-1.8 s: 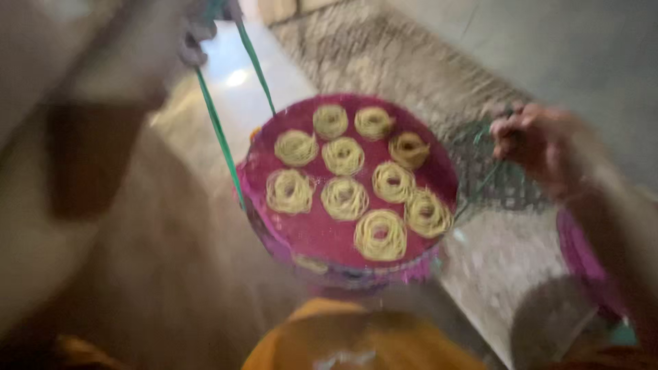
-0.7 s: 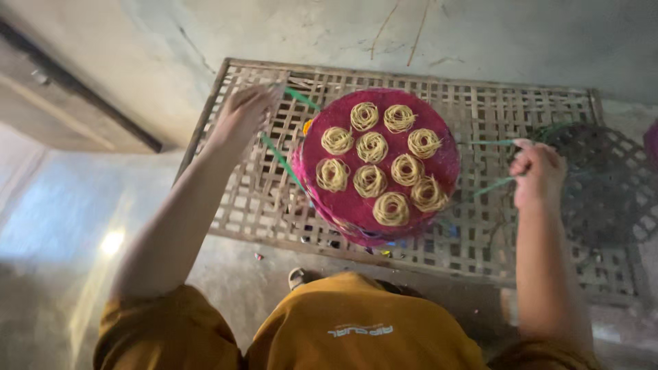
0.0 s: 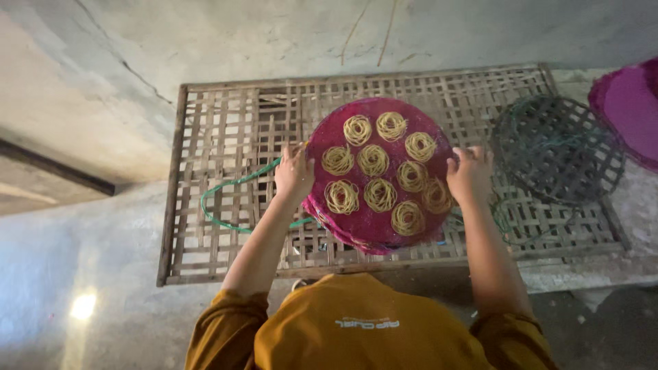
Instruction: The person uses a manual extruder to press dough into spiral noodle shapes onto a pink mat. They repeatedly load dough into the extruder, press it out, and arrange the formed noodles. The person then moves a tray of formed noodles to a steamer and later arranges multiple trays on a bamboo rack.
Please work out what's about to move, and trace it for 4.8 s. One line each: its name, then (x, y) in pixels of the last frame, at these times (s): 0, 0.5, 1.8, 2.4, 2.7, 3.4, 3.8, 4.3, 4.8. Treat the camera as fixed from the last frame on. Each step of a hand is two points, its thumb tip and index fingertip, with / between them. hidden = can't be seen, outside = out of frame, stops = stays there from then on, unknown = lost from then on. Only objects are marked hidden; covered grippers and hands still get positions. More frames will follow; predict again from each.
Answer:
dark red mat with noodle spirals: (380, 170) (378, 173) (237, 121) stops
round woven bamboo tray: hidden hidden (386, 181) (386, 181) (382, 182) (564, 134) (558, 153) stops
small yellow-orange plastic cup: (311, 160) (311, 160) (311, 160) (311, 160) (311, 160) (311, 160) (317, 161) (308, 173) hidden
small orange plastic cup: hidden hidden hidden hidden hidden (422, 140) (422, 139) (398, 230) (409, 238)
left hand: (312, 160)/(302, 143) (309, 154)/(306, 147) (152, 180)/(148, 175) (203, 188)/(201, 183) (276, 185)/(274, 179) (289, 180)/(287, 169) (328, 177)/(306, 147) (312, 182)/(303, 161) (385, 247)/(404, 200)
right hand: (449, 160)/(456, 149) (440, 157)/(445, 155) (317, 135)/(326, 111) (439, 269)/(461, 272) (452, 207)/(467, 201) (591, 195)/(599, 203) (423, 142)/(458, 117) (398, 240)/(397, 210) (395, 251)/(412, 220)

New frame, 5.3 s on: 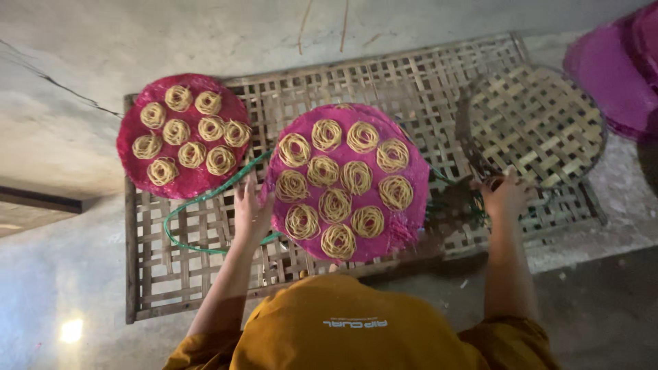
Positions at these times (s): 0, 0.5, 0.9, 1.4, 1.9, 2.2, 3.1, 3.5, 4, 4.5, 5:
pink mat with noodle spirals: (347, 183) (345, 181) (349, 179) (231, 183) (194, 194) stops
round woven bamboo tray: hidden hidden hidden (350, 176) (350, 176) (357, 181) (544, 107) stops
small dark red plastic cup: hidden hidden hidden hidden hidden hidden (290, 214) (263, 218) (326, 216) hidden hidden
small pale green plastic cup: hidden hidden hidden hidden hidden hidden (342, 117) (351, 107) (404, 230) (441, 234) (497, 180)
small purple plastic cup: hidden hidden hidden hidden hidden hidden (399, 227) (399, 227) (396, 230) (427, 228) hidden
left hand: (273, 192)/(255, 174) (273, 195)/(264, 188) (285, 195)/(276, 189) (136, 204)/(132, 200) (212, 213)/(222, 204) (286, 213)/(284, 196) (302, 228)/(284, 194) (277, 222)/(261, 198) (332, 231)/(323, 190) (397, 263)/(403, 198) (291, 199)/(271, 176)
right hand: (470, 177)/(512, 159) (382, 122)/(386, 114) (389, 113)/(393, 110) (270, 112)/(272, 109) (382, 153)/(394, 141) (422, 190)/(436, 192) (405, 128)/(426, 105) (340, 96)/(348, 81) (390, 241)/(412, 212) (417, 235)/(444, 212) (472, 180)/(516, 160)

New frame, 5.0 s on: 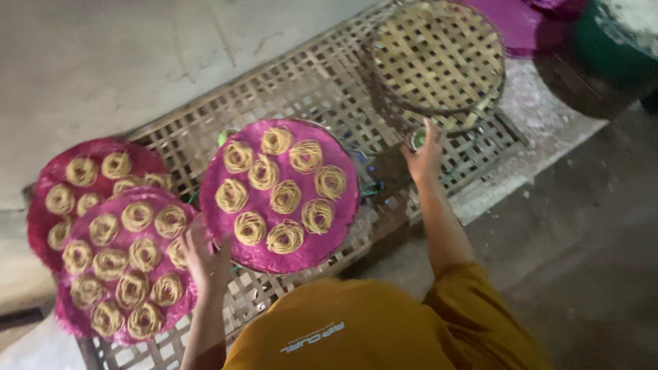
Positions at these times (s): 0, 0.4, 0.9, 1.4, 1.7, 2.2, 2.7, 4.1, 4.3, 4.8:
pink mat with noodle spirals: (280, 195) (280, 195) (280, 195) (277, 192) (280, 192) (159, 262) (143, 305) stops
small pale green plastic cup: (419, 139) (550, 124) hidden hidden hidden hidden hidden (535, 126) hidden hidden
small indigo plastic cup: hidden hidden hidden hidden hidden hidden hidden (266, 250) (251, 250) (241, 232)
small dark green plastic cup: hidden hidden hidden hidden hidden hidden hidden (327, 157) (292, 134) (232, 179)
small lime green plastic cup: (225, 137) (225, 137) (225, 137) (225, 137) (225, 137) (225, 137) (225, 137) (225, 137) (225, 137) (226, 181)
left hand: (230, 232)/(201, 217) (196, 256)/(173, 244) (207, 231)/(186, 219) (211, 226)/(194, 216) (214, 215)/(205, 212) (89, 308)/(88, 306) (175, 287)/(172, 272) (280, 255)/(252, 241) (261, 254)/(239, 243) (257, 236)/(203, 219)
right hand: (398, 147)/(427, 115) (526, 119)/(579, 106) (499, 111)/(523, 93) (322, 147)/(321, 134) (322, 135)/(325, 129) (206, 199)/(208, 194) (314, 180)/(321, 168) (319, 163)/(315, 137) (280, 139)/(280, 116) (229, 192)/(214, 167)

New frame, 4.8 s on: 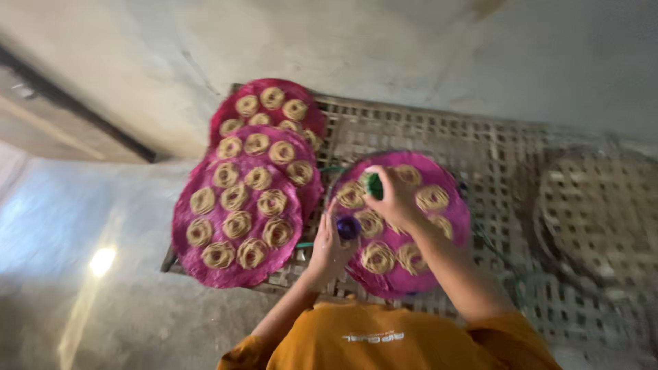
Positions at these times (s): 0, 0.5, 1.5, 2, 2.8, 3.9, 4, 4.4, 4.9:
pink mat with noodle spirals: (399, 224) (399, 224) (399, 224) (380, 222) (447, 252) (460, 247) (462, 247) (472, 247) (382, 150)
small indigo plastic cup: (347, 227) (419, 231) hidden hidden hidden hidden hidden hidden hidden
small dark green plastic cup: (375, 186) (430, 233) outside outside stops
small lime green plastic cup: (366, 183) (379, 187) hidden hidden hidden hidden hidden hidden hidden
left hand: (354, 240)/(332, 197) (384, 228)/(375, 182) (430, 260)/(432, 225) (326, 221)/(319, 215) (374, 245)/(369, 231) (382, 242)/(381, 232) (390, 235)/(388, 226) (410, 229)/(406, 217) (312, 137)/(301, 124)
right hand: (362, 193)/(368, 167) (410, 239)/(417, 220) outside (562, 259)/(601, 255) (513, 219)/(524, 210) (528, 216)/(539, 213) (527, 222)/(538, 219) (538, 224)/(544, 224) (448, 105)/(448, 99)

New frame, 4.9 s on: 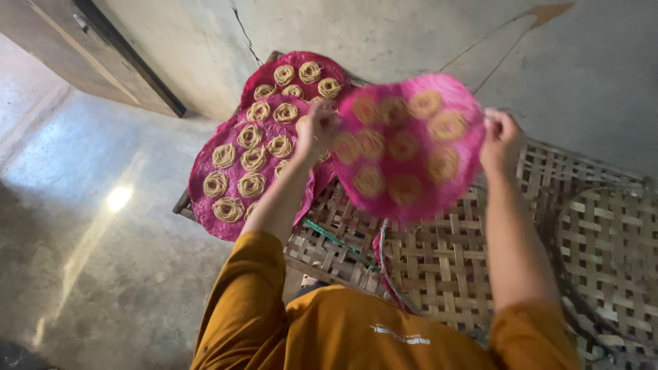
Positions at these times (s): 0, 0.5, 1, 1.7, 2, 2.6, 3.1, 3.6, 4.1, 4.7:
pink mat with noodle spirals: (407, 146) (365, 125) stops
round woven bamboo tray: (452, 262) (458, 261) (472, 260) (651, 248) stops
small violet plastic cup: hidden hidden hidden (407, 206) (380, 203) (456, 335) hidden hidden hidden hidden
small pink plastic cup: hidden hidden hidden (518, 236) (529, 285) (480, 345) outside outside stops
small blue plastic cup: hidden hidden hidden (466, 335) (466, 335) outside outside outside stops
left hand: (342, 117)/(335, 101) (372, 209)/(371, 198) (400, 218)/(403, 202) (418, 213)/(409, 190) (385, 205)/(382, 192) (446, 339)/(492, 314) (430, 274)/(445, 245) (375, 243)/(374, 221) (383, 239)/(379, 230) (400, 240)/(394, 235)
right hand: (485, 111)/(486, 105) (525, 263)/(547, 261) (564, 320)/(565, 325) (489, 223)/(533, 208) (523, 276)/(529, 262) (453, 347)/(483, 329) outside (567, 353)/(596, 356) (511, 288)/(521, 288) (515, 275)/(528, 275)

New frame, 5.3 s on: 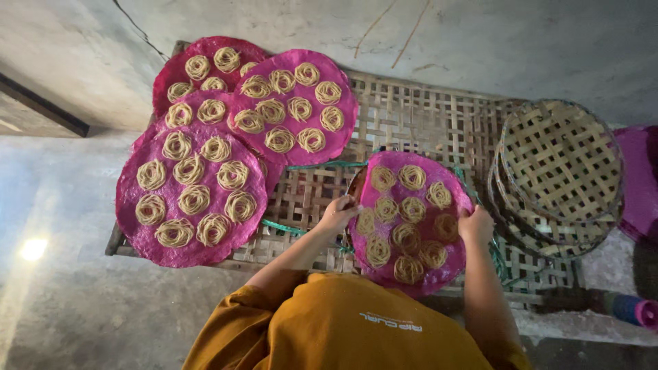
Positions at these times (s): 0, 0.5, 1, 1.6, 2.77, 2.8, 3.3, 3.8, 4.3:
woven bamboo tray with green rope handles: hidden hidden (411, 218) (408, 220) outside outside outside outside outside
pink mat with noodle spirals: (410, 222) (376, 181) (286, 162) (286, 162) hidden hidden hidden hidden hidden
left hand: (366, 205)/(361, 205) (306, 173)/(307, 171) (251, 198)/(257, 197) (338, 253)/(337, 226) outside outside outside outside outside
right hand: (459, 202)/(473, 203) (432, 162)/(439, 162) (424, 206)/(444, 197) (454, 263)/(449, 269) outside outside outside outside outside

